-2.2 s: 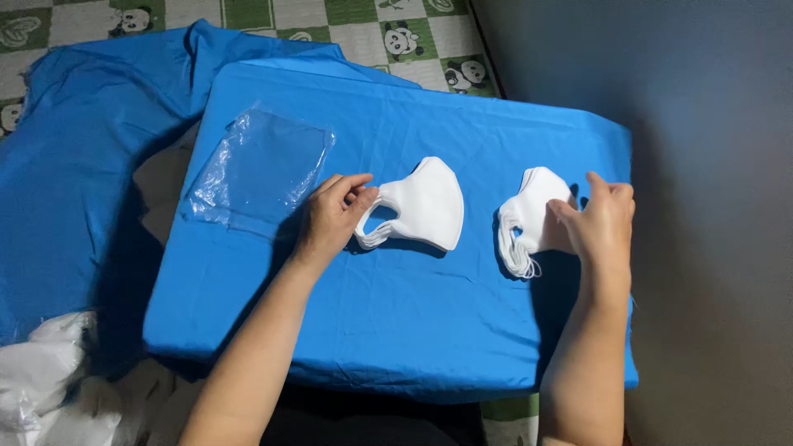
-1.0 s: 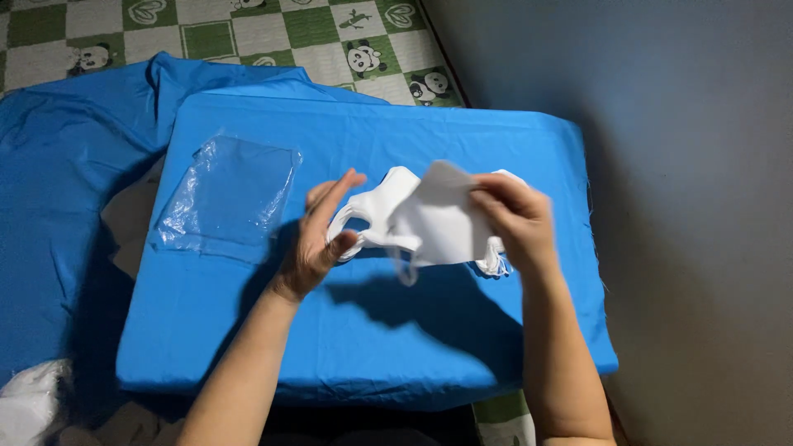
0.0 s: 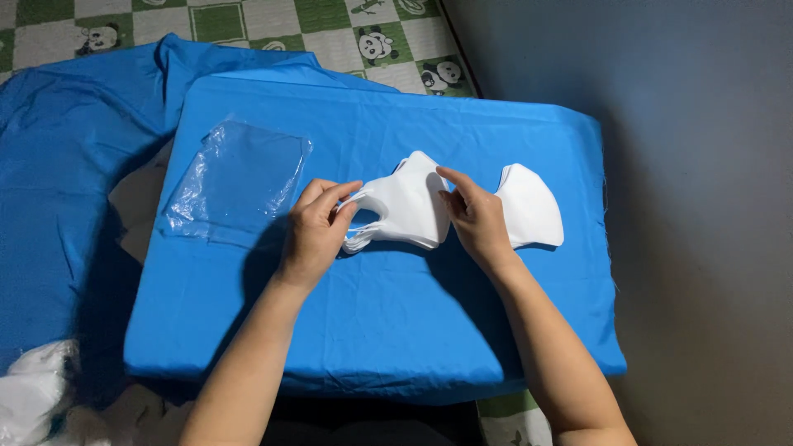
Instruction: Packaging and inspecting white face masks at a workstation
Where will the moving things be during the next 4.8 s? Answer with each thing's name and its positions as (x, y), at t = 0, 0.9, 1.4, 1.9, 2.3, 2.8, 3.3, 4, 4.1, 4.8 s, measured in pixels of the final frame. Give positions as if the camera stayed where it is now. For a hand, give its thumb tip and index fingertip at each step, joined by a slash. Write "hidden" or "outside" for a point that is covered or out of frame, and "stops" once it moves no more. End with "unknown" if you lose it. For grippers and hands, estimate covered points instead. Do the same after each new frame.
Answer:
white face mask: (529, 204) (529, 204) (529, 204) (529, 204) (527, 203) (452, 209) (409, 194) (405, 202) stops
left hand: (354, 205)/(360, 182) (361, 214)/(357, 187) (358, 198)/(347, 180) (352, 198)/(344, 181) (352, 196)/(343, 179) (368, 230)/(369, 166) (348, 198)/(345, 168) (357, 219)/(361, 189) (354, 216)/(360, 190) (369, 210)/(352, 186)
right hand: (445, 194)/(441, 170) (457, 196)/(457, 171) (526, 218)/(557, 188) (530, 216)/(555, 198) (543, 215)/(555, 206) (485, 212)/(483, 200) (452, 205)/(455, 168) (442, 215)/(434, 194) (441, 215)/(433, 196) (538, 203)/(566, 173)

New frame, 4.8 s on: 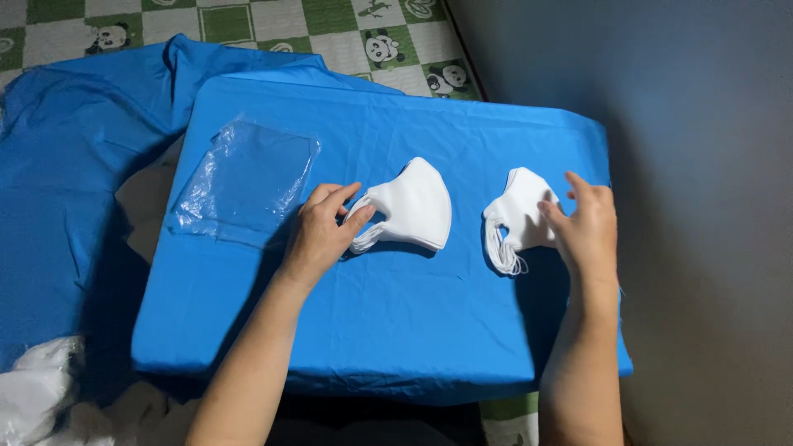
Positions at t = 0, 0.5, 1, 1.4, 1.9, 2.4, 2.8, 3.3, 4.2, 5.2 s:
white face mask: (525, 208) (525, 208) (535, 205) (456, 193) (412, 186) (409, 199) stops
left hand: (374, 210)/(357, 186) (370, 207)/(356, 185) (368, 205)/(355, 182) (366, 232)/(377, 166) (359, 200)/(359, 168) (362, 210)/(365, 181) (366, 220)/(366, 188) (363, 216)/(361, 186) (369, 201)/(354, 182) (369, 202)/(353, 181)
right hand: (541, 206)/(569, 176) (546, 221)/(563, 208) (566, 208)/(572, 204) (499, 216)/(492, 187) (458, 198)/(463, 163) (448, 214)/(440, 192) (446, 213)/(439, 192) (458, 209)/(457, 185) (539, 225)/(565, 205) (541, 227)/(561, 195)

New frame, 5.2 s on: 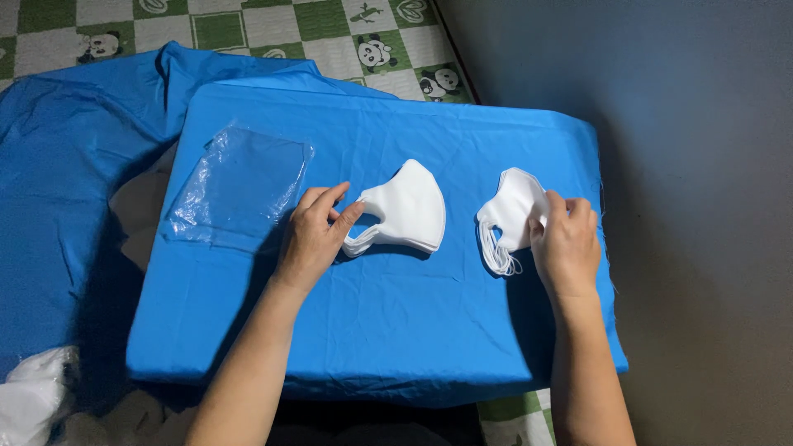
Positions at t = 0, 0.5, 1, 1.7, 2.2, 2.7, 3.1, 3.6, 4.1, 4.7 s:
white face mask: (519, 207) (522, 214) (414, 201) (411, 197) (407, 204) stops
left hand: (363, 206)/(347, 186) (365, 208)/(356, 179) (369, 224)/(362, 179) (352, 202)/(353, 179) (355, 217)/(357, 188) (356, 220)/(357, 195) (365, 207)/(350, 191) (357, 200)/(348, 189) (357, 199)/(347, 188) (357, 198)/(349, 176)
right hand: (534, 228)/(553, 196) (562, 226)/(559, 222) (454, 214)/(449, 200) (452, 209)/(453, 178) (442, 215)/(432, 195) (444, 218)/(432, 201) (514, 207)/(526, 177) (525, 227)/(557, 195) (525, 228)/(552, 200) (553, 215)/(545, 200)

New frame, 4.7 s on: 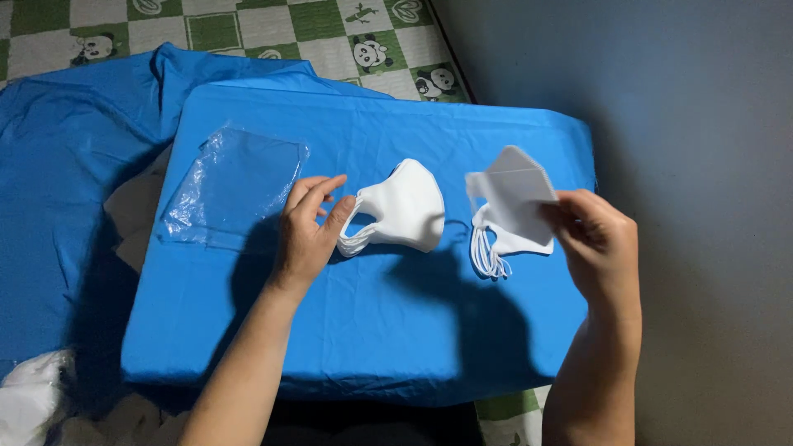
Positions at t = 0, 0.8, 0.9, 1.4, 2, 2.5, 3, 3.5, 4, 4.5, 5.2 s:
white face mask: (515, 196) (408, 193) (405, 195) (401, 204) (406, 200) (406, 200) (406, 200) (406, 200) (406, 200) hidden hidden
white face mask: (520, 242) (520, 242) (520, 242) (520, 242) (520, 242) (520, 242) (520, 242) (511, 214) (441, 215) (408, 191) (399, 203)
left hand: (352, 198)/(344, 177) (352, 206)/(355, 177) (350, 207)/(355, 181) (354, 222)/(356, 194) (364, 218)/(351, 192) (362, 211)/(346, 189) (360, 210)/(344, 190) (358, 210)/(344, 190) (355, 263)/(372, 183) (351, 207)/(348, 175) (351, 214)/(352, 187)
right hand: (548, 214)/(540, 199) (448, 205)/(456, 168) (444, 209)/(450, 171) (436, 213)/(429, 193) (466, 204)/(461, 183) (519, 227)/(548, 190) (518, 232)/(546, 195) (538, 225)/(546, 215) (482, 221)/(480, 217) (455, 206)/(467, 167) (440, 213)/(435, 190)

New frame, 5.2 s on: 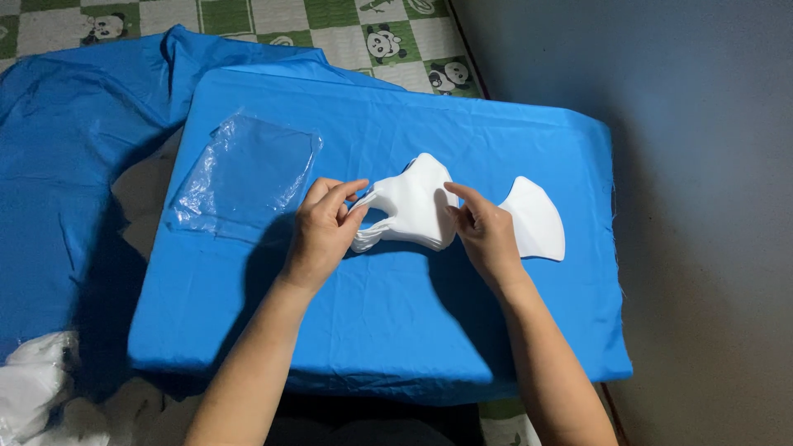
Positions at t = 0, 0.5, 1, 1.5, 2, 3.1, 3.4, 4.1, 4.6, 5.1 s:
white face mask: (533, 218) (533, 218) (533, 218) (533, 218) (533, 218) (533, 215) (534, 221) (437, 189) (420, 195) (415, 200)
left hand: (362, 208)/(365, 180) (361, 214)/(369, 188) (375, 208)/(362, 182) (373, 206)/(361, 181) (371, 204)/(360, 181) (369, 200)/(359, 177) (368, 198)/(361, 174) (367, 199)/(360, 165) (365, 206)/(368, 179) (366, 216)/(364, 186)
right hand: (452, 210)/(448, 186) (448, 212)/(443, 194) (524, 205)/(538, 183) (528, 227)/(559, 192) (529, 227)/(557, 193) (526, 227)/(556, 202) (552, 225)/(557, 218) (460, 203)/(466, 170) (453, 200)/(454, 173) (449, 205)/(442, 189)

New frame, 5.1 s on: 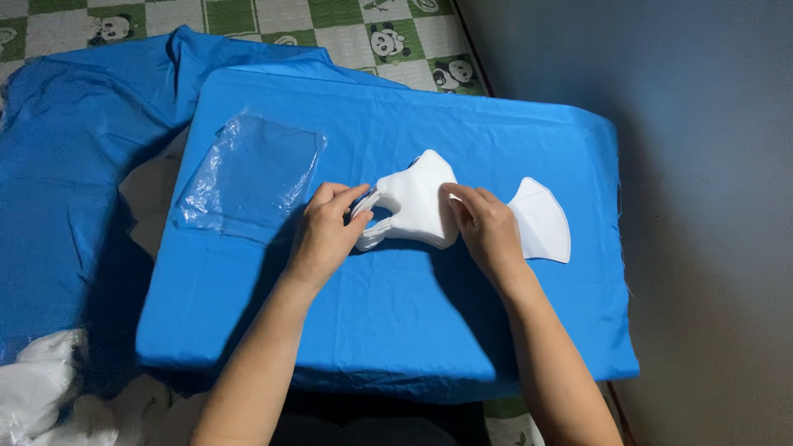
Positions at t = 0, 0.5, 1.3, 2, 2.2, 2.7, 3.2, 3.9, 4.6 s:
white face mask: (539, 219) (539, 219) (456, 229) (417, 194) (417, 194) (421, 192) (424, 198) hidden hidden
left hand: (370, 215)/(367, 185) (372, 194)/(363, 168) (354, 292)/(401, 188) (368, 204)/(371, 173) (373, 207)/(368, 175) (413, 189)/(388, 169) (424, 195)/(400, 176) (419, 228)/(413, 175) (415, 232)/(404, 190)
right hand: (452, 204)/(446, 187) (550, 227)/(579, 193) (503, 237)/(496, 222) (455, 199)/(463, 168) (456, 198)/(467, 169) (445, 199)/(467, 168) (444, 202)/(464, 169) (431, 230)/(430, 169) (424, 242)/(436, 172)

